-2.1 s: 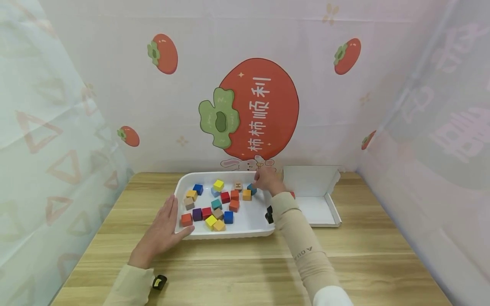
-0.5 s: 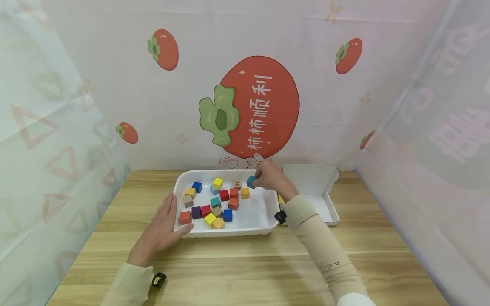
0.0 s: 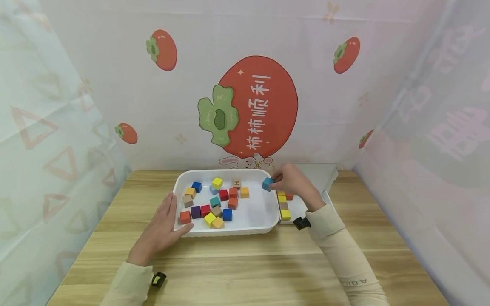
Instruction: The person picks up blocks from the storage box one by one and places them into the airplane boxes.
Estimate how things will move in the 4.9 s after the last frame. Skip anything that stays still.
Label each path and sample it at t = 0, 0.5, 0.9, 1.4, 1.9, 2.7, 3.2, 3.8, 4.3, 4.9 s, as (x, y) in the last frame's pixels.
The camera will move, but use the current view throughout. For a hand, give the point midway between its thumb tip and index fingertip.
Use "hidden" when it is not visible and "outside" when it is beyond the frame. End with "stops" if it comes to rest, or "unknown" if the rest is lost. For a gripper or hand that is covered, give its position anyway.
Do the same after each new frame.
teal block: (268, 184) (290, 191) (294, 198) (291, 200) (291, 200) hidden hidden (291, 199) stops
yellow-orange block: (244, 193) (244, 193) (244, 193) (244, 193) (244, 193) (244, 193) (244, 193) (244, 193) (244, 191) (254, 185)
right hand: (270, 188) (293, 194) (297, 201) (294, 205) (293, 206) (277, 191) (252, 184) (246, 192) (246, 191) (256, 187)

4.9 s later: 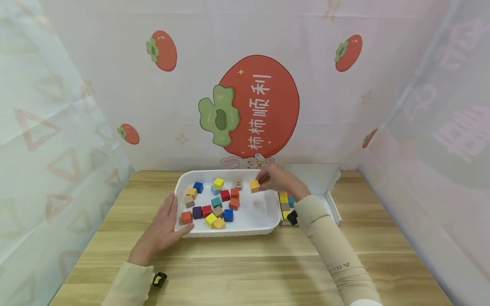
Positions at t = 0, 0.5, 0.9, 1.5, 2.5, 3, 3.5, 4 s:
yellow-orange block: (255, 185) (285, 189) (298, 199) (295, 206) stops
right hand: (257, 188) (287, 191) (302, 202) (299, 209) (299, 206) (275, 189) (247, 181) (243, 185)

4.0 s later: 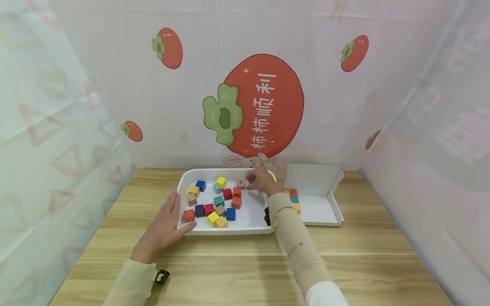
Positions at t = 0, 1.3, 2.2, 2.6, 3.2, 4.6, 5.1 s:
wooden block with letter H: (241, 184) (243, 176) (285, 189) (302, 203) (301, 213) hidden (299, 215)
right hand: (245, 184) (245, 178) (287, 193) (305, 206) (305, 215) (271, 211) (242, 212)

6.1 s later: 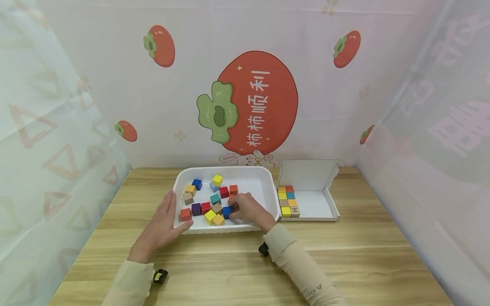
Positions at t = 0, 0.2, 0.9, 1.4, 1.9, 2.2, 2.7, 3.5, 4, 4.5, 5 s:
dark blue block: (227, 212) (230, 212) (265, 204) (297, 198) (303, 197) (300, 196) (298, 192) stops
right hand: (227, 215) (230, 213) (268, 206) (300, 200) (306, 198) (303, 198) (302, 194) (300, 192) (274, 192) (247, 184) (239, 185)

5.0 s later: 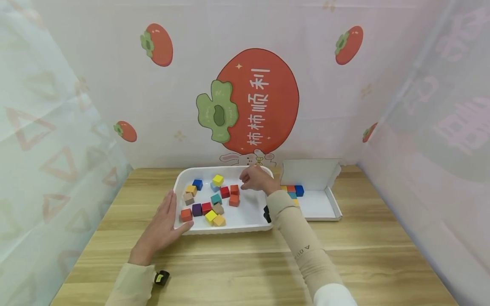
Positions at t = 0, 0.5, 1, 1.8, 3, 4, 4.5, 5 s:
red-orange block: (234, 190) (234, 190) (239, 182) (270, 182) (303, 198) stops
right hand: (240, 185) (236, 191) (240, 183) (273, 186) (307, 200) (290, 193) (250, 200) (238, 202)

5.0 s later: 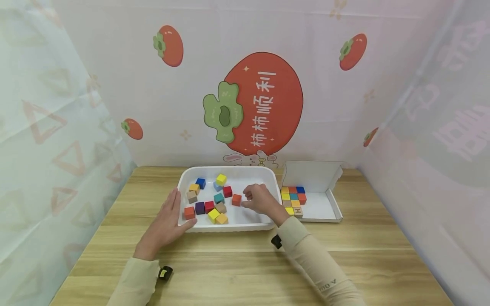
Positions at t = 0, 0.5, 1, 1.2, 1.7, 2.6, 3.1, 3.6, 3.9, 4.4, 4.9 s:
red-orange block: (237, 200) (237, 200) (240, 199) (245, 198) (273, 190) (308, 199) (306, 205) (305, 205) (304, 205) (304, 205) hidden
right hand: (241, 201) (237, 203) (241, 201) (246, 199) (275, 194) (311, 201) (309, 208) (307, 208) (308, 205) (291, 190) (252, 178)

